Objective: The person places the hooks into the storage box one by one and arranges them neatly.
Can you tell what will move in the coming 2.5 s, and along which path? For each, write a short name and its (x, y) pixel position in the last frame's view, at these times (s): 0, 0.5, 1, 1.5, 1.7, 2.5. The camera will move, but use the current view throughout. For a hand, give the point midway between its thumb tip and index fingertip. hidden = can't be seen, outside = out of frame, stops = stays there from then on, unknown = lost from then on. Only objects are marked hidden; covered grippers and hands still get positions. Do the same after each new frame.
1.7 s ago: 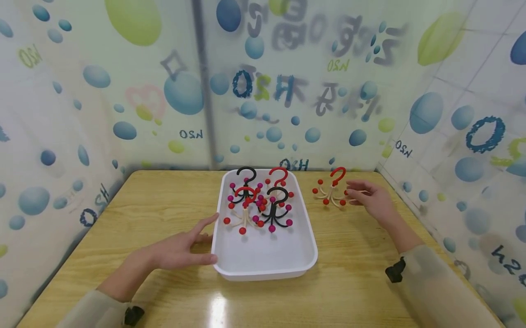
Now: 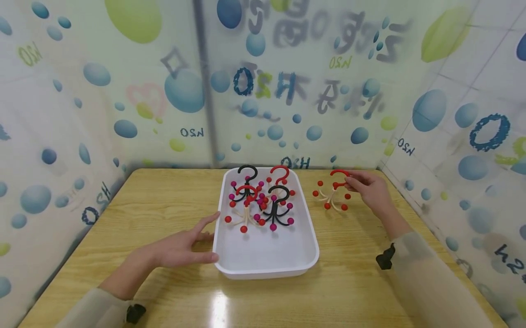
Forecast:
red hook with beige ball-tipped prongs: (332, 193) (336, 200) (311, 215) (279, 228) (274, 232) (267, 240)
right hand: (343, 176) (346, 180) (321, 193) (286, 205) (278, 208) (270, 219)

